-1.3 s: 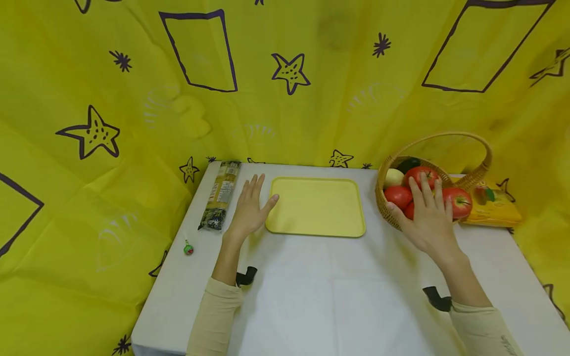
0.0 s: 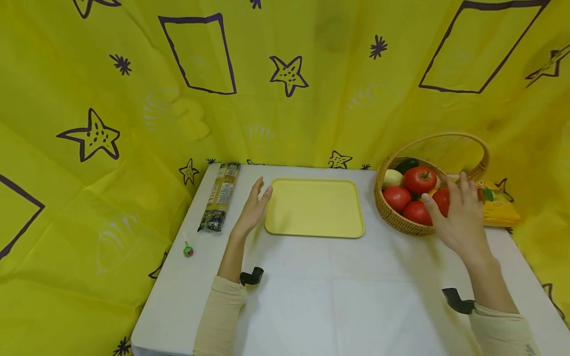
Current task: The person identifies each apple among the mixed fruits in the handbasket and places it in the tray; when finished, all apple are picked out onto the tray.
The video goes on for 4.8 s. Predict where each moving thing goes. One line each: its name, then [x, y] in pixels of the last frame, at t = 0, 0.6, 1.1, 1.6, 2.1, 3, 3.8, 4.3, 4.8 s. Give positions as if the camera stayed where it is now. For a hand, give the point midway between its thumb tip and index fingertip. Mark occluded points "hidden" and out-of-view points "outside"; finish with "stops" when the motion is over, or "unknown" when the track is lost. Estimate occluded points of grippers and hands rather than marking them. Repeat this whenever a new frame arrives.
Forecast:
left hand: [270, 182] [268, 181] [269, 186] [267, 187] [267, 191] [271, 200] stops
right hand: [444, 187] [473, 190] [496, 198] [488, 195] [480, 199] [473, 202] [469, 200] [469, 198] [464, 193]

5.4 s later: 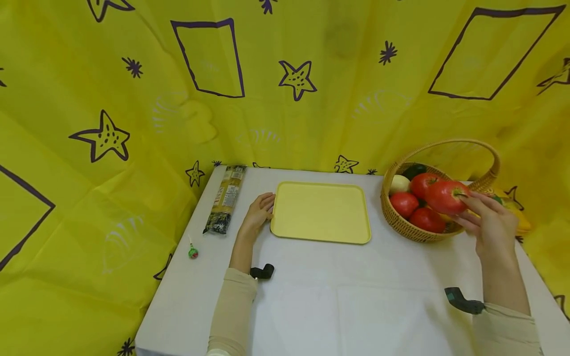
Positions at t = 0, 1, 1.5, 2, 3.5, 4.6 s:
red apple: [447, 197] [430, 192] [418, 191] [406, 189] [367, 180] [343, 178]
right hand: [472, 195] [456, 189] [443, 187] [429, 184] [387, 173] [359, 171]

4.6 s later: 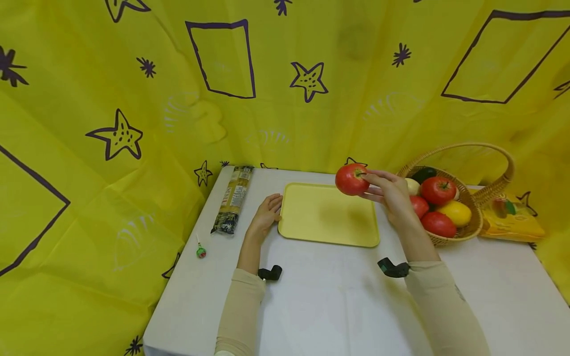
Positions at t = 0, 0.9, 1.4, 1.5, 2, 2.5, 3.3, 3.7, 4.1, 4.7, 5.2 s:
red apple: [353, 180] [335, 178] [326, 179] [324, 179] [315, 181] [309, 185] [304, 189] stops
right hand: [370, 173] [350, 170] [339, 172] [337, 172] [327, 174] [320, 177] [313, 182] [310, 184] [309, 184] [317, 181] [326, 174]

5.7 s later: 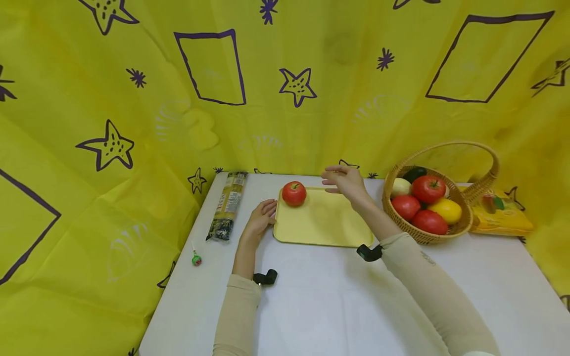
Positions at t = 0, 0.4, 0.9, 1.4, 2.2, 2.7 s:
right hand: [328, 171] [337, 169] [352, 167] [373, 163] [405, 161] [424, 164]

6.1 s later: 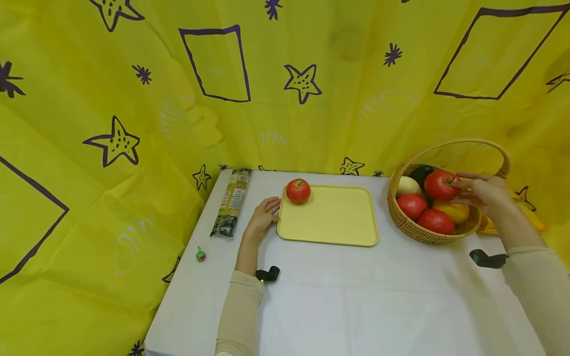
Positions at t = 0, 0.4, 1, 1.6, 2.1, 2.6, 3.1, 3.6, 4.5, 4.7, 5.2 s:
red apple: hidden [445, 184] [442, 184] [439, 184] [437, 184] [433, 184] [423, 185] [413, 184] [390, 184] [384, 184] [368, 181]

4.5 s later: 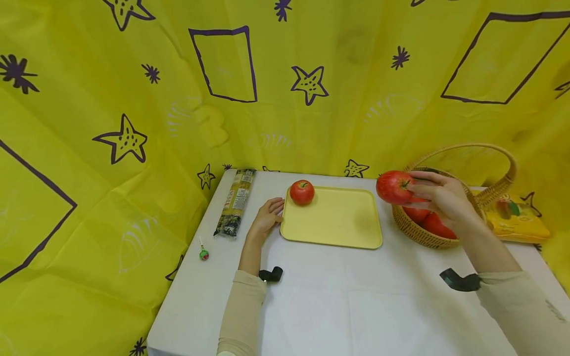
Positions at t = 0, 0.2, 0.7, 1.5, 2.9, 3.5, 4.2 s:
red apple: [395, 187] [389, 186] [374, 183] [357, 184] [339, 194] stops
right hand: [413, 180] [406, 180] [390, 176] [370, 177] [351, 186] [346, 187] [363, 187]

